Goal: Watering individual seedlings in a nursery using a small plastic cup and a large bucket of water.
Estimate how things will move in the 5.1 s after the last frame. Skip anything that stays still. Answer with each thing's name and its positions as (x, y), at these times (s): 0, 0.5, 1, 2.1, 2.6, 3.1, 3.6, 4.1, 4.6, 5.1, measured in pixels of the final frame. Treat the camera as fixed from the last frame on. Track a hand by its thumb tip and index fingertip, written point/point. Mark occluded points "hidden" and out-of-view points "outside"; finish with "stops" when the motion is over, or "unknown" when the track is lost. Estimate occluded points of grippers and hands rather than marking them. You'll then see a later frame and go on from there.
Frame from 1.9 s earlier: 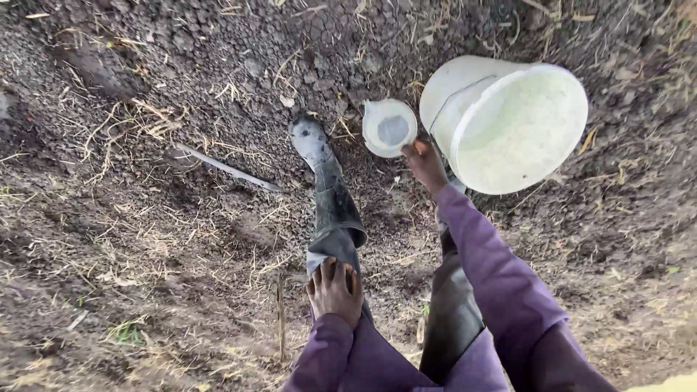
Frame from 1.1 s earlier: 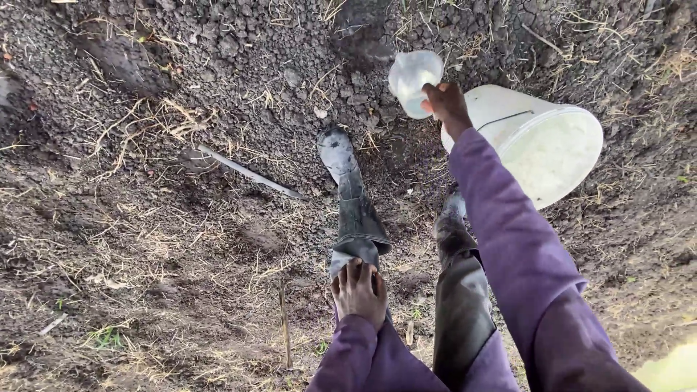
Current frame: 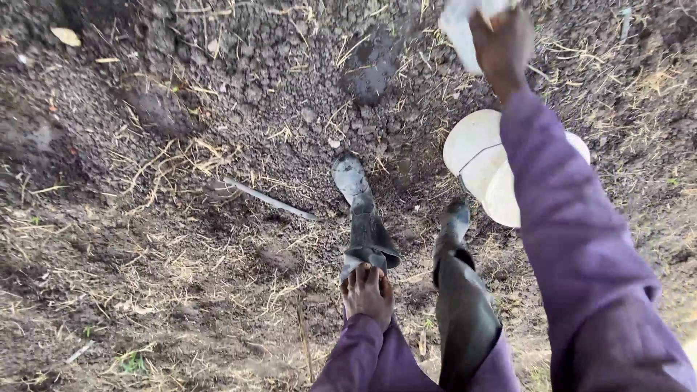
small translucent plastic measuring cup: (466, 30) (531, 201) hidden (555, 186) (591, 24) outside outside (526, 80) (559, 84) (616, 218)
left hand: (386, 281)/(380, 268) (390, 262)/(386, 261) (385, 237)/(376, 240) (589, 133)/(545, 140) (527, 93)/(501, 88) (507, 72)/(495, 70) (522, 58)/(498, 63) (521, 55)/(498, 54) (511, 81)/(489, 69) (530, 167)/(514, 146)
right hand: (475, 20)/(485, 45) (539, 219)/(522, 226) (484, 175)/(480, 184) (579, 216)/(547, 215) (596, 50)/(571, 67) outside outside/(558, 10) (530, 80)/(501, 95) (561, 95)/(532, 107) (619, 234)/(597, 237)

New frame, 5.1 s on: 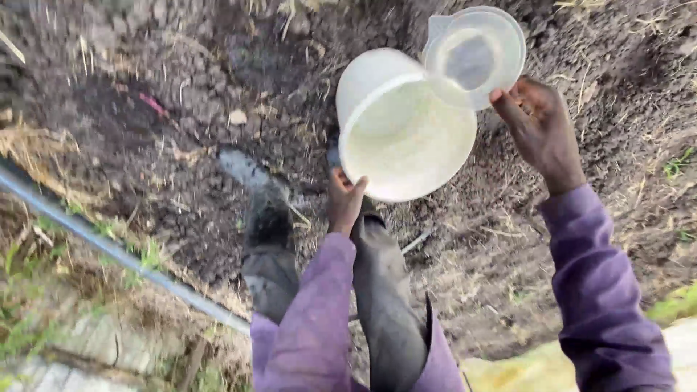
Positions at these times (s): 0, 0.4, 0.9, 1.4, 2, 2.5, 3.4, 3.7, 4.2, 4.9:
large white plastic bucket: (405, 127) (405, 127) (405, 127) (405, 127) (314, 156) (273, 153) (285, 134) (324, 109) (433, 64) (585, 24)
small translucent plastic measuring cup: (475, 58) (473, 48) (513, 123) (392, 120) (330, 140) (405, 148) (455, 95) (536, 69) (536, 15) (671, 50)
left hand: (368, 179)/(349, 171) (372, 188)/(353, 175) (391, 178)/(370, 172) (413, 183)/(389, 182) (316, 226)/(288, 218) (277, 215)/(240, 213) (292, 208)/(268, 198) (355, 179)/(318, 158) (496, 113)/(461, 99) outside/(681, 29)
right hand: (493, 94)/(494, 107) (444, 53)/(459, 69) (497, 151)/(490, 174) (406, 123)/(399, 137) (343, 165)/(351, 164) (422, 178)/(417, 180) (463, 115)/(442, 122) (547, 86)/(522, 97) (534, 30)/(528, 57) (676, 57)/(644, 85)

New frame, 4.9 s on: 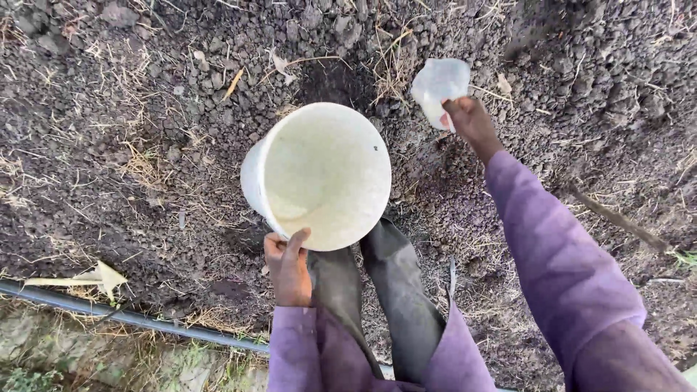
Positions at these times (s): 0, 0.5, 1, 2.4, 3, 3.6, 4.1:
large white plastic bucket: (318, 176) (307, 136) (293, 129) (258, 76) outside outside outside
small translucent plastic measuring cup: (440, 90) (459, 29) (316, 139) (424, 6) outside outside outside
left hand: (309, 230)/(285, 236) (285, 175)/(267, 194) (287, 159)/(268, 179) (209, 94)/(222, 125) (280, 10)/(278, 51) outside outside
right hand: (442, 99)/(450, 121) (431, 44)/(442, 57) (321, 141)/(320, 165) (431, 33)/(436, 60) outside outside outside

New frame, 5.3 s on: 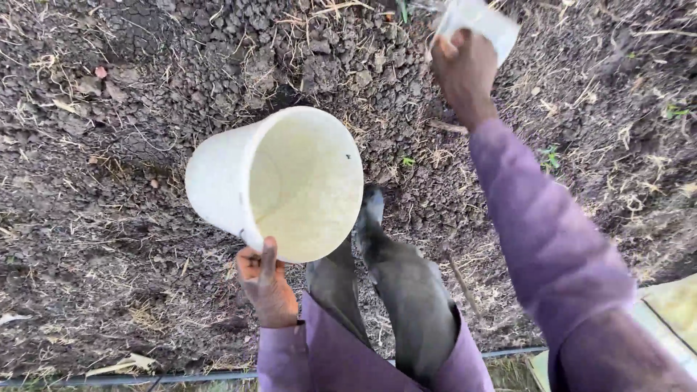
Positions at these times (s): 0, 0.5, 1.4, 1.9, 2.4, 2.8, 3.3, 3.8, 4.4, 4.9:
large white plastic bucket: (278, 184) (318, 161) (389, 115) (324, 110) (323, 73) outside outside outside outside outside
small translucent plastic measuring cup: (477, 29) (336, 161) (399, 103) (475, 20) outside outside outside outside outside outside
left hand: (267, 248)/(256, 251) (334, 223)/(319, 234) (351, 174)/(349, 193) (299, 165)/(300, 178) (314, 151)/(275, 157) (327, 50)/(296, 81) outside outside unknown
right hand: (437, 40)/(446, 53) (347, 172)/(344, 182) (433, 130)/(437, 111) (493, 40)/(492, 56) (508, 15)/(504, 6) outside outside outside outside outside

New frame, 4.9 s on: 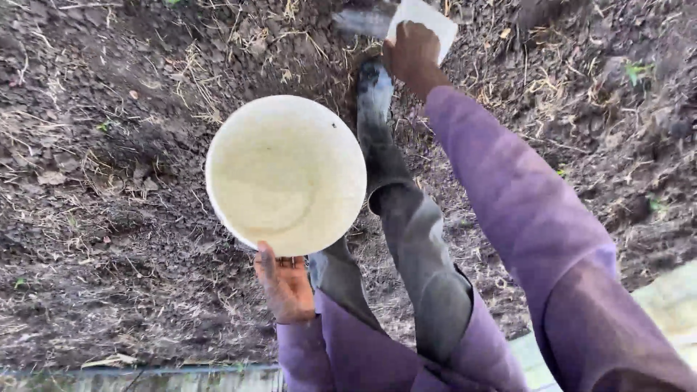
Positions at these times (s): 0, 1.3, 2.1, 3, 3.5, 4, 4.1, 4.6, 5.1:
large white plastic bucket: (285, 176) (414, 106) (323, 107) (335, 90) (234, 89) (132, 95) (115, 115) (114, 168) (106, 169)
small translucent plastic measuring cup: (423, 26) hidden outside outside outside outside outside (221, 20) (217, 52)
left hand: (265, 254)/(260, 233) (419, 182)/(388, 196) (291, 160)/(287, 172) (289, 172)/(279, 169) (187, 182)/(197, 168) (92, 206)/(133, 177) (73, 226)/(120, 196) (101, 255)/(104, 253) (144, 229)/(137, 242)
right hand: (385, 44)/(405, 46) (391, 93)/(392, 99) outside outside outside outside outside (221, 36)/(248, 26) (207, 70)/(239, 63)

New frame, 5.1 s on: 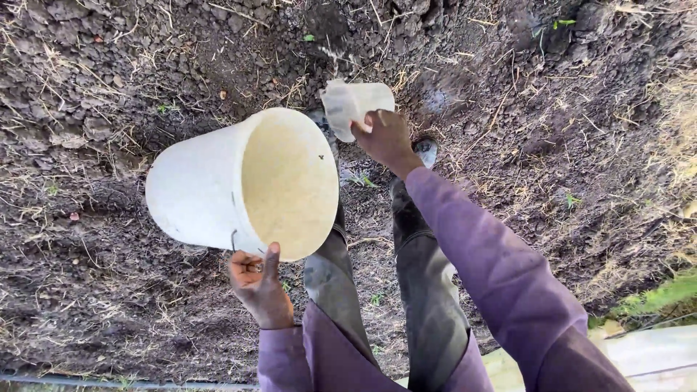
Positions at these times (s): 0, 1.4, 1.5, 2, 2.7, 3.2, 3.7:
large white plastic bucket: (245, 184) (177, 130) (177, 129) (201, 168) (230, 289) (269, 303) (311, 307)
small translucent plastic measuring cup: (357, 109) (318, 74) (319, 73) (340, 85) (351, 87) (268, 104) (217, 127)
left hand: (274, 250)/(252, 259) (300, 218)/(256, 225) (300, 217)/(258, 224) (207, 257)/(201, 262) (243, 348)/(253, 347) (297, 350)/(303, 346) (335, 349)/(344, 348)
right hand: (349, 122)/(365, 121) (332, 92)/(332, 90) (335, 92)/(337, 83) (356, 102)/(362, 96) (366, 98)/(384, 86) (275, 115)/(294, 101) (225, 145)/(236, 131)

